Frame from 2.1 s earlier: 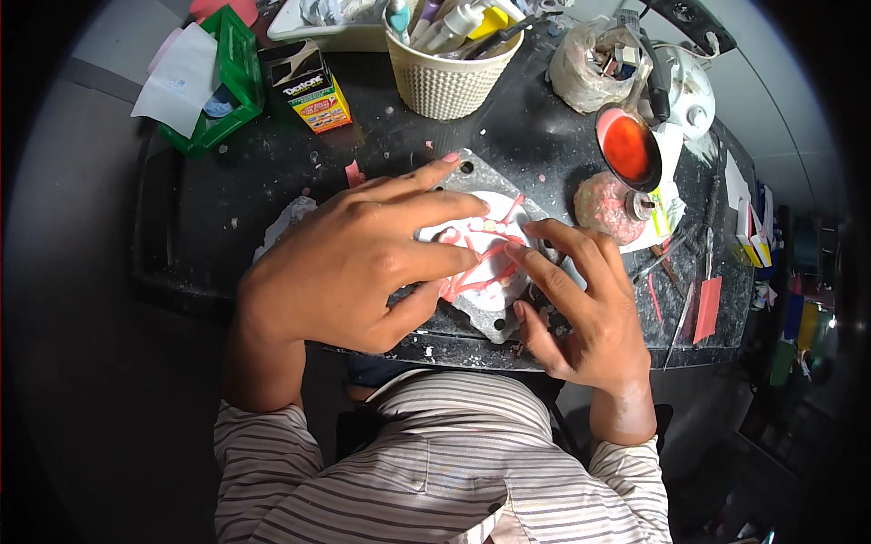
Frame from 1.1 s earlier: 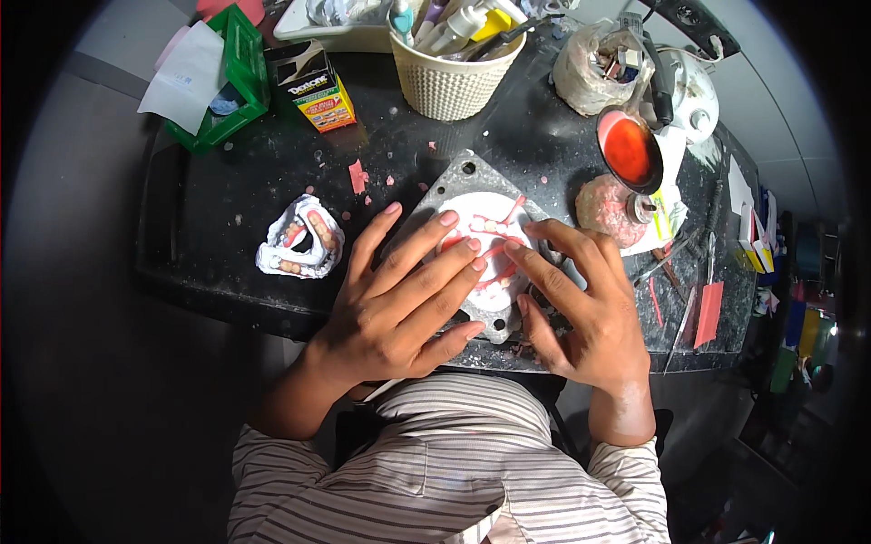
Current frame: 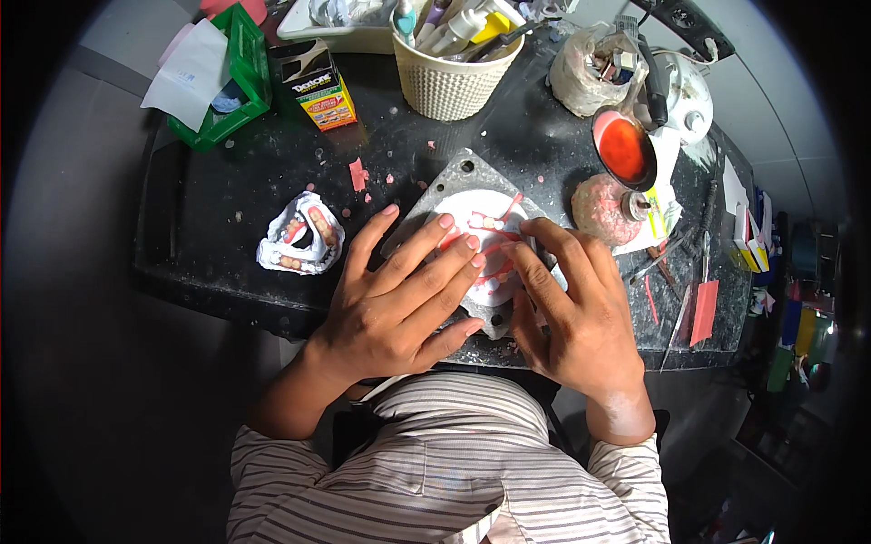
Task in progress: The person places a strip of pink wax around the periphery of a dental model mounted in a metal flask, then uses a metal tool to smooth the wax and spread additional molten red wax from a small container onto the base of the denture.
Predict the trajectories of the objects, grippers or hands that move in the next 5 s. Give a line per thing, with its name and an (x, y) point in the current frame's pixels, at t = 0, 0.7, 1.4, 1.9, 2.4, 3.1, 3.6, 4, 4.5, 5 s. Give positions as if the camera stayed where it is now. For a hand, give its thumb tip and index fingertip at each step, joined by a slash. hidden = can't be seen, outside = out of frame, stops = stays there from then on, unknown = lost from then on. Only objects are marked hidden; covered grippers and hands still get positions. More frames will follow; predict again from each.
square metal flask with dental model: (482, 245) (482, 245) (482, 245) (482, 245) (482, 245) (472, 246) (481, 268) (483, 293) (467, 221) (476, 208)
thin metal wax spatula: (663, 256) (663, 256) (663, 256) (663, 256) (663, 256) (663, 256) (663, 256) (663, 256) (640, 240) (698, 252)
left hand: (473, 320)/(470, 264) (475, 322)/(469, 263) (471, 329)/(469, 270) (472, 330)/(471, 258) (469, 330)/(454, 249) (441, 295)/(400, 207) (346, 322)/(335, 193) (394, 250)/(479, 212) (385, 175)/(512, 153) (396, 131)/(502, 144)
right hand: (526, 307)/(523, 246) (526, 308)/(522, 249) (523, 304)/(523, 250) (514, 309)/(508, 255) (511, 313)/(499, 259) (498, 325)/(520, 206) (480, 346)/(579, 211) (482, 391)/(612, 285) (671, 224)/(668, 242) (717, 249)/(708, 251)

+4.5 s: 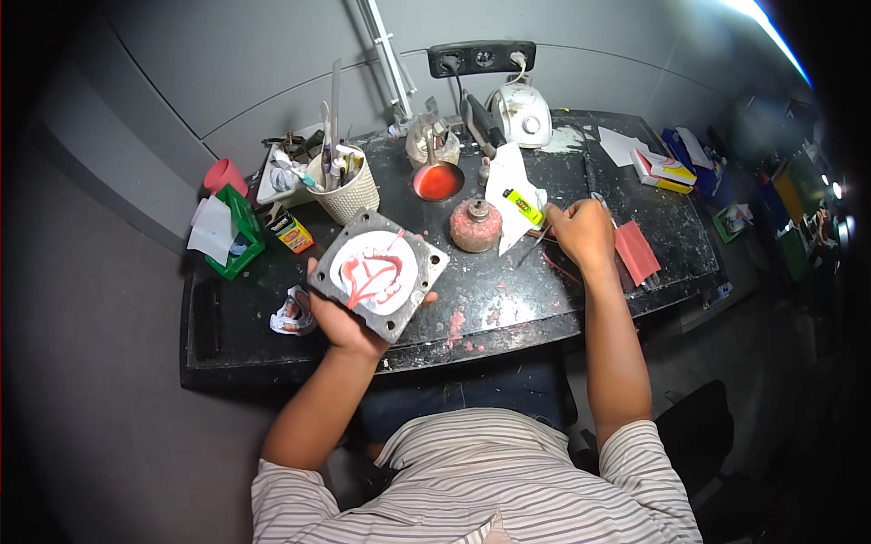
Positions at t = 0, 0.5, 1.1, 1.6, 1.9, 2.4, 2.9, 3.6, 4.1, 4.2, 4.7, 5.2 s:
square metal flask with dental model: (377, 273) (396, 272) (404, 280) (405, 288) (403, 288) (402, 296) (406, 289) stops
thin metal wax spatula: (540, 237) (582, 209) (552, 155) (520, 174) (521, 174) (550, 183) (535, 193) (455, 252) (505, 186) (514, 181) (545, 179) (498, 214)
left hand: (314, 257)/(376, 223) (326, 240)/(392, 224) (336, 241)/(398, 232) (341, 244)/(402, 238) (341, 243)/(404, 238) (336, 246)/(399, 242) (342, 243)/(397, 238) stops
right hand: (554, 208)/(568, 223) (596, 194)/(593, 202) (575, 153)/(572, 144) (536, 167)/(535, 161) (536, 168)/(535, 164) (572, 168)/(564, 168) (557, 180)/(551, 174) (456, 244)/(470, 249) (534, 183)/(532, 176) (538, 176)/(538, 170) (574, 166)/(565, 166) (529, 191)/(524, 188)

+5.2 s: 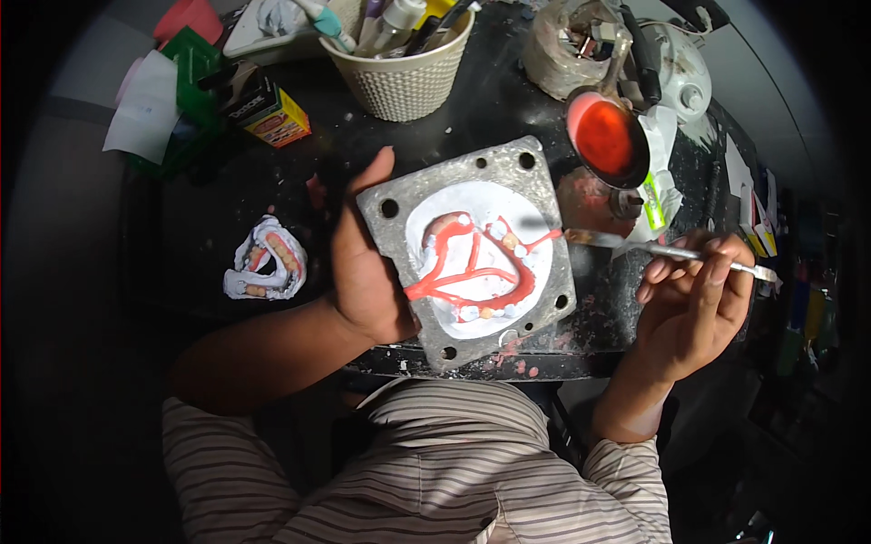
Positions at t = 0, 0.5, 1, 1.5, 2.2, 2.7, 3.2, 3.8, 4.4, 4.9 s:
thin metal wax spatula: (671, 252) (609, 284) (614, 284) (714, 229) (718, 235) (730, 240) (704, 239) (603, 282) (611, 280) (698, 227)
right hand: (729, 267)/(715, 241) (651, 297)/(652, 268) (661, 301)/(665, 268) (756, 245)/(739, 227) (761, 255)/(746, 236) (765, 268)/(751, 241) (737, 280)/(731, 243) (623, 316)/(617, 288) (643, 321)/(635, 287) (733, 271)/(723, 236)

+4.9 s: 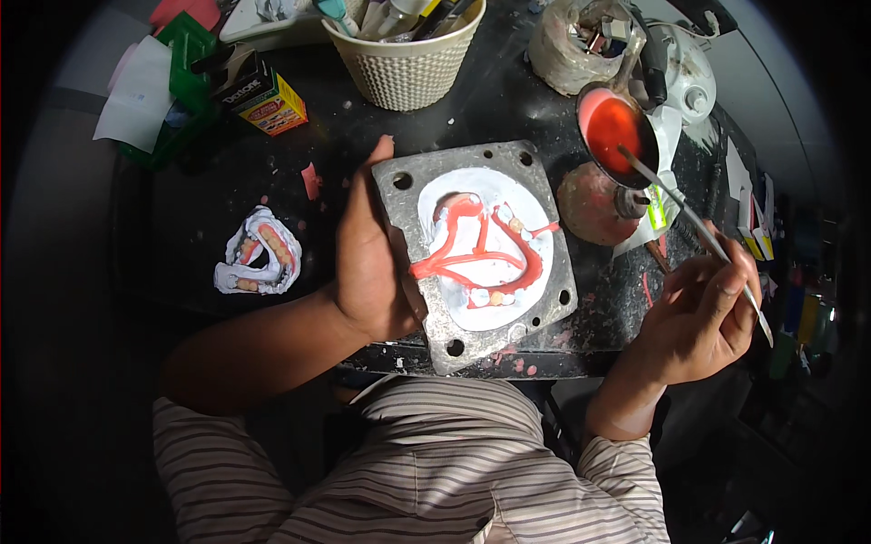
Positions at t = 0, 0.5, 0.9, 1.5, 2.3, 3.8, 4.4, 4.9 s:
square metal flask with dental model: (478, 253) (479, 252) (479, 251) (479, 251) hidden (482, 268) stops
thin metal wax spatula: (702, 230) (618, 268) (617, 272) (604, 279) (608, 284) (629, 271) (615, 279) (618, 290)
right hand: (736, 276)/(726, 240) (647, 297)/(642, 272) (640, 298)/(637, 274) (617, 301)/(616, 282) (614, 295)/(616, 275) (678, 302)/(668, 265) (645, 305)/(637, 280) (642, 312)/(630, 287)

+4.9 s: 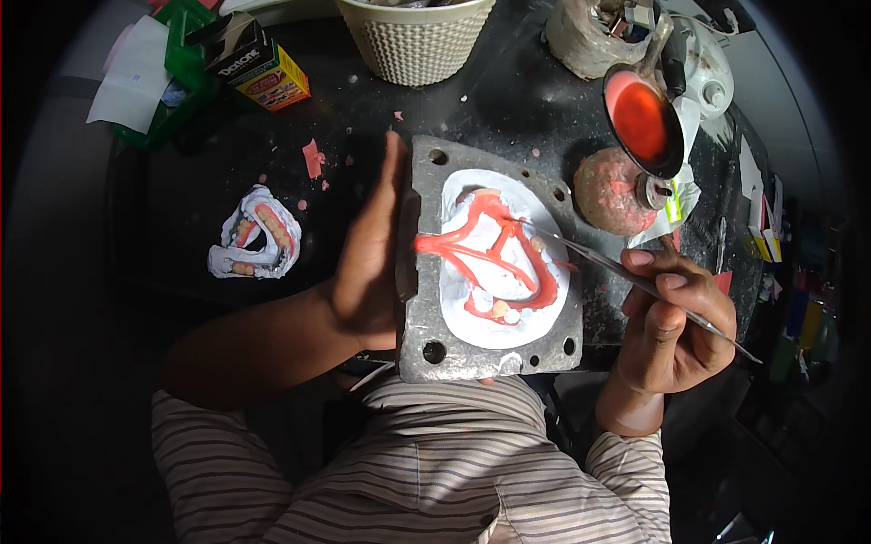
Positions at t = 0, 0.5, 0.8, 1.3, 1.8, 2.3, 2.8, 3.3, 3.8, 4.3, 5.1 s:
thin metal wax spatula: (640, 284) (641, 289) (648, 293) (626, 290) (700, 310) (685, 322) (736, 237) (735, 240) (743, 243) (744, 241) (733, 254)
right hand: (665, 309)/(651, 281) (664, 326)/(659, 301) (674, 334)/(671, 305) (639, 317)/(647, 297) (758, 353)/(730, 296) (731, 381)/(722, 313) (781, 272)/(772, 247) (779, 274)/(770, 244) (777, 267)/(768, 237) (777, 262)/(765, 233) (761, 279)/(765, 243)

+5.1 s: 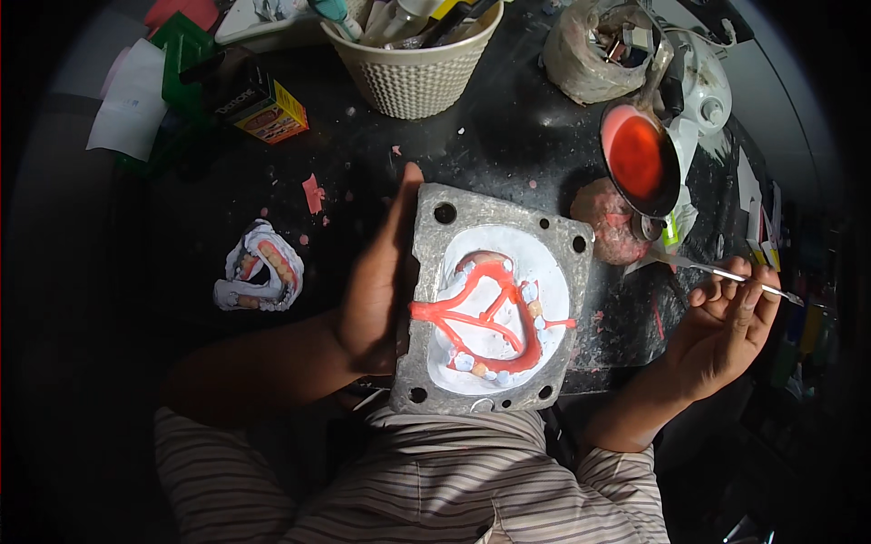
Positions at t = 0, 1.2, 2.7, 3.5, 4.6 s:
thin metal wax spatula: (727, 275) (674, 360) (676, 315) (673, 312) (680, 309)
left hand: (388, 177)/(493, 206) (399, 172)/(504, 203) (415, 171)/(535, 225) unknown
right hand: (754, 299)/(759, 262) (686, 394)/(720, 356) (618, 335)/(655, 283) (630, 333)/(663, 279) (689, 321)/(701, 269)

